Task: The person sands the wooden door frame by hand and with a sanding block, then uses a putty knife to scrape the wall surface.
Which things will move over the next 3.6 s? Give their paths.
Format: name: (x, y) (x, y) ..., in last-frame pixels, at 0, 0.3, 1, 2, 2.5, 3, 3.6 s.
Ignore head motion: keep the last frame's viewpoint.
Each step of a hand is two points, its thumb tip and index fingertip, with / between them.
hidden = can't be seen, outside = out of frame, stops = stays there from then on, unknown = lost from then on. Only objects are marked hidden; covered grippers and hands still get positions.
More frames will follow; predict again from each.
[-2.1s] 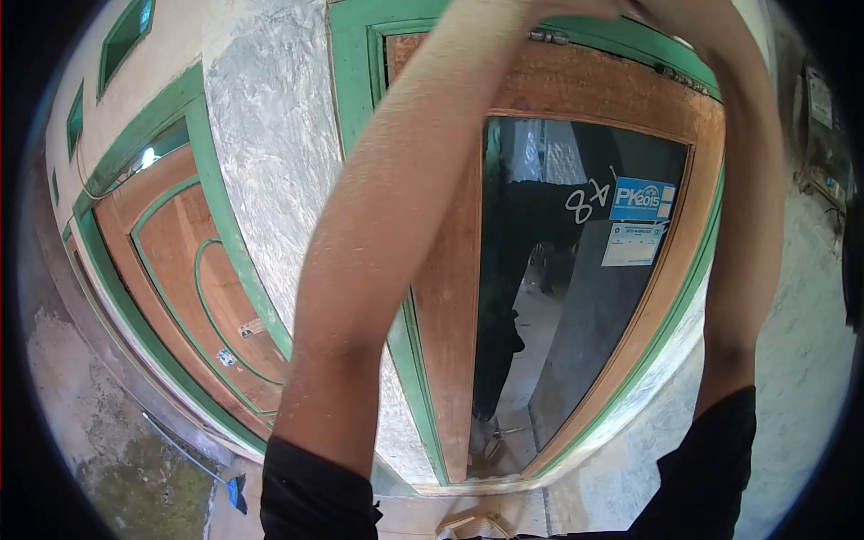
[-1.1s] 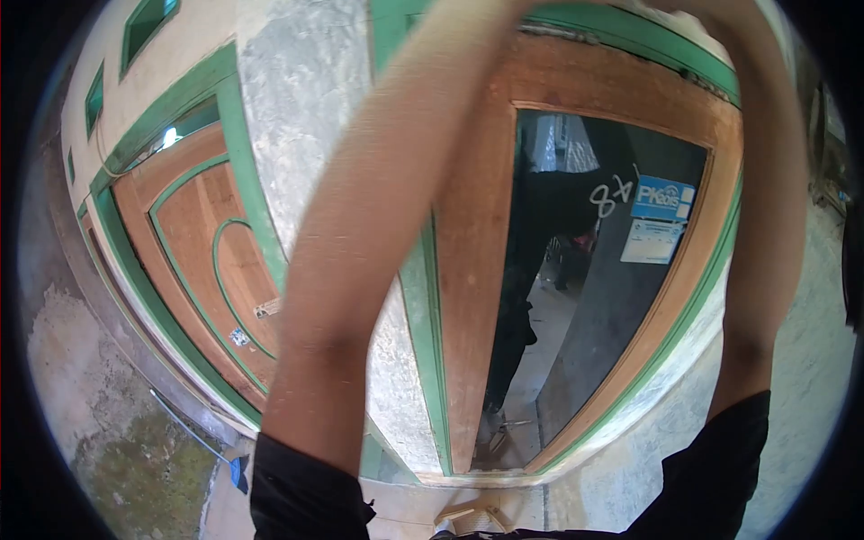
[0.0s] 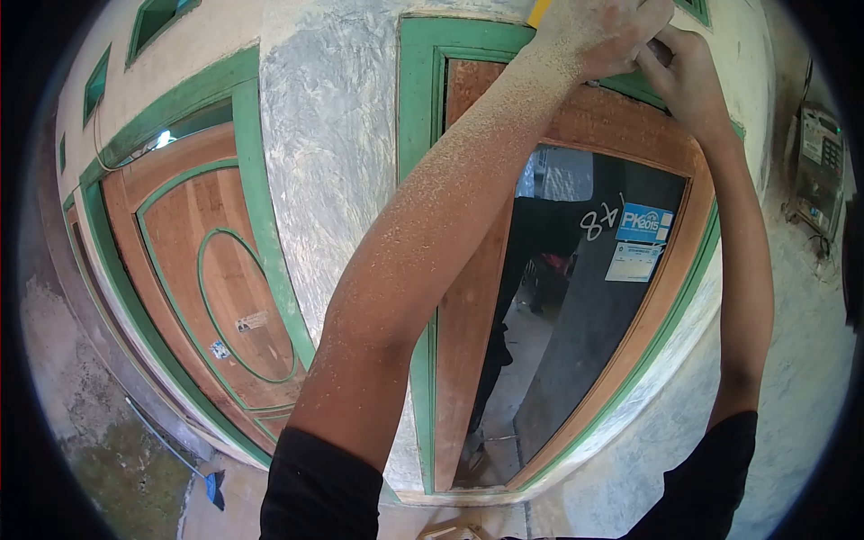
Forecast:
yellow putty knife scraper: (539, 12) (476, 11) (492, 18) hidden hidden hidden hidden
left hand: (640, 32)/(648, 10) (612, 15)/outside (616, 29)/outside (656, 35)/outside (627, 18)/outside (610, 17)/outside (543, 77)/(558, 41)
right hand: (634, 43)/(639, 39) (593, 27)/(595, 18) (597, 23)/(594, 18) (615, 2)/(638, 26) outside/(601, 13) outside/(595, 19) (526, 59)/(538, 65)

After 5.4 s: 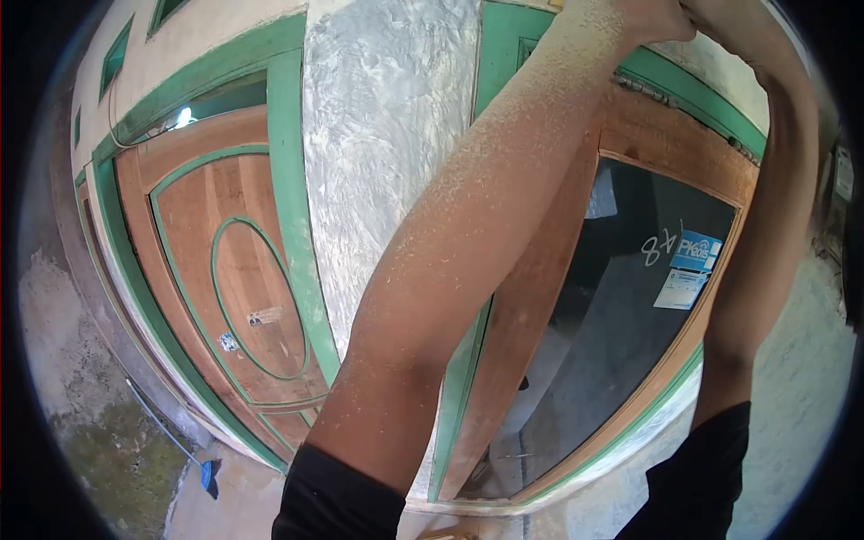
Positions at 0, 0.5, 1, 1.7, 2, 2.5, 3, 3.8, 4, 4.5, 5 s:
yellow putty knife scraper: hidden hidden hidden (541, 465) (539, 468) (520, 467) (541, 494) (440, 516) (406, 513) (352, 488) (281, 456)
folded grey sandpaper sheet: hidden hidden (601, 46) (553, 484) (541, 500) (556, 512) (556, 504) (479, 515) (447, 512) (412, 482) (367, 429)
left hand: outside outside (584, 80)/(603, 26) (489, 488)/(490, 480) (541, 479)/(552, 479) (524, 467)/(540, 466) (568, 500)/(566, 494) (476, 520)/(476, 502) (437, 514)/(437, 498) (402, 476)/(385, 472) (352, 425)/(300, 440)
right hand: outside/(692, 10) outside (592, 50)/(585, 44) (555, 484)/(548, 486) (547, 499)/(547, 480) (556, 519)/(553, 509) (548, 522)/(551, 497) (486, 531)/(466, 512) (455, 528)/(434, 508) (403, 491)/(388, 462) (357, 453)/(335, 418)

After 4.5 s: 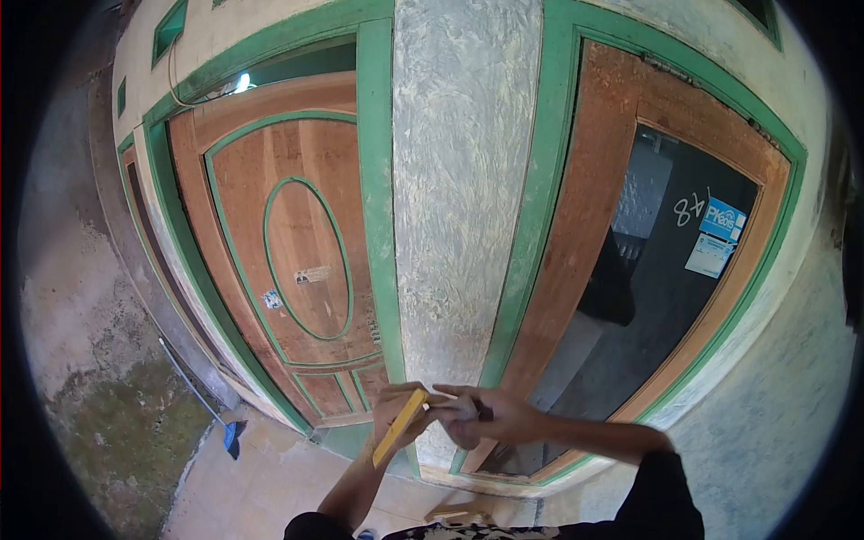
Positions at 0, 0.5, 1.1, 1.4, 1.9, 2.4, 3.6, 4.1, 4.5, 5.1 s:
yellow putty knife scraper: (401, 424) (342, 378) (309, 275) (347, 272) (411, 278) (409, 274) (445, 257) stops
folded grey sandpaper sheet: (460, 418) (436, 345) (420, 236) (393, 157) outside hidden hidden (739, 68) (770, 65) outside
left hand: (451, 414)/(435, 408) (418, 346)/(363, 362) (365, 269)/(339, 296) (396, 264)/(373, 285) (447, 275)/(421, 298) (444, 271)/(421, 292) (478, 254)/(457, 279) (476, 254)/(459, 275) (475, 254)/(459, 277) (478, 256)/(461, 284)
right hand: (452, 426)/(439, 400) (426, 365)/(405, 337) (439, 233)/(397, 213) (411, 162)/(388, 156) (466, 2)/outside outside (721, 33)/(714, 9) (730, 63)/(726, 43) (745, 67)/(742, 43) (620, 31)/(598, 12)

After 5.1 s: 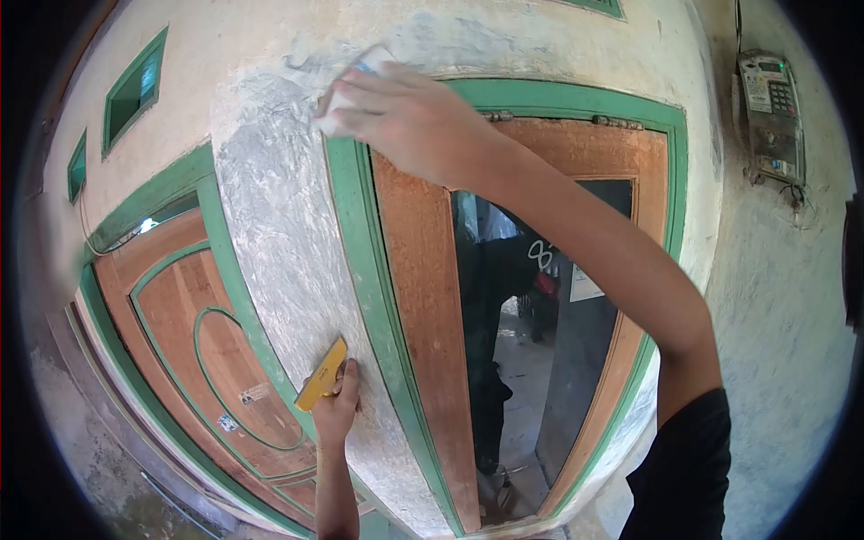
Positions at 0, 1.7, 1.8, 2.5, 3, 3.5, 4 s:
yellow putty knife scraper: (323, 375) (334, 376) (331, 394) (420, 443) (413, 423) (408, 413) (409, 411)
left hand: (350, 363)/(342, 392) (355, 366)/(348, 395) (351, 382)/(353, 413) (428, 478)/(419, 465) (443, 484)/(469, 462) (434, 461)/(460, 445) (429, 447)/(447, 438)
right hand: (390, 110)/(362, 101) outside (477, 55)/(481, 21) (424, 480)/(415, 481) (434, 453)/(428, 455) (434, 439)/(428, 445) (425, 444)/(421, 454)

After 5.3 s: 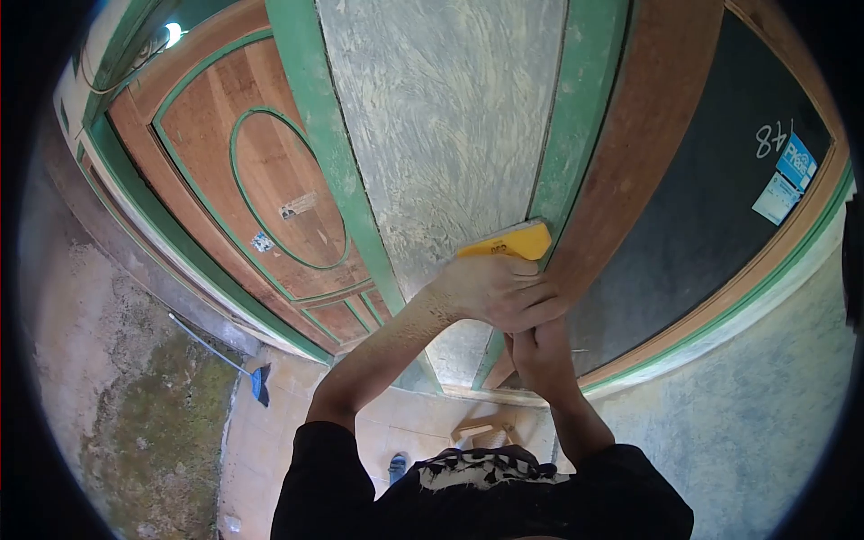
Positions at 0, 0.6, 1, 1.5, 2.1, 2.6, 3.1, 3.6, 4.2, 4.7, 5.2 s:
yellow putty knife scraper: (509, 246) (521, 265) (531, 260) (530, 259) (527, 258) (545, 263) (540, 240) (555, 262) (560, 240) (575, 246) (566, 193)
left hand: (533, 307)/(545, 300) (534, 323)/(555, 319) (544, 323)/(564, 318) (549, 323)/(563, 317) (540, 324)/(553, 319) (550, 328)/(565, 326) (543, 311)/(558, 308) (554, 326)/(573, 322) (556, 312)/(576, 307) (561, 317)/(584, 310) (566, 288)/(578, 279)
right hand: (511, 322)/(512, 315) (517, 326)/(517, 334) (524, 329)/(525, 334) (524, 335)/(529, 324) (517, 326)/(523, 334) (532, 327)/(533, 347) (520, 314)/(522, 325) (542, 323)/(544, 335) (557, 311)/(556, 320) (553, 312)/(551, 319) (550, 281)/(547, 292)

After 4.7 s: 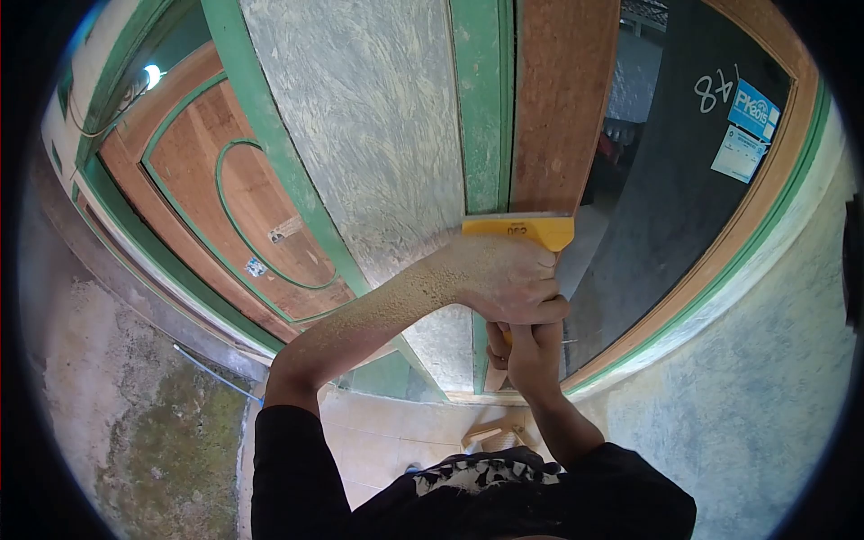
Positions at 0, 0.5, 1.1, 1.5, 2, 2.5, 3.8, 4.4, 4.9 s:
yellow putty knife scraper: (521, 232) (497, 182) (499, 168) (502, 182) (505, 135) (496, 99) (485, 147) (511, 170) (505, 173)
left hand: (519, 303)/(539, 293) (514, 272)/(520, 262) (517, 278)/(521, 270) (512, 264)/(520, 257) (526, 240)/(537, 224) (522, 224)/(530, 206) (517, 250)/(521, 237) (529, 264)/(541, 253) (523, 261)/(531, 253)
right hand: (504, 297)/(505, 305) (487, 265)/(489, 277) (478, 262)/(483, 274) (475, 263)/(480, 277) (502, 232)/(496, 240) (491, 199)/(482, 224) (475, 247)/(480, 261) (498, 258)/(498, 280) (488, 263)/(489, 280)

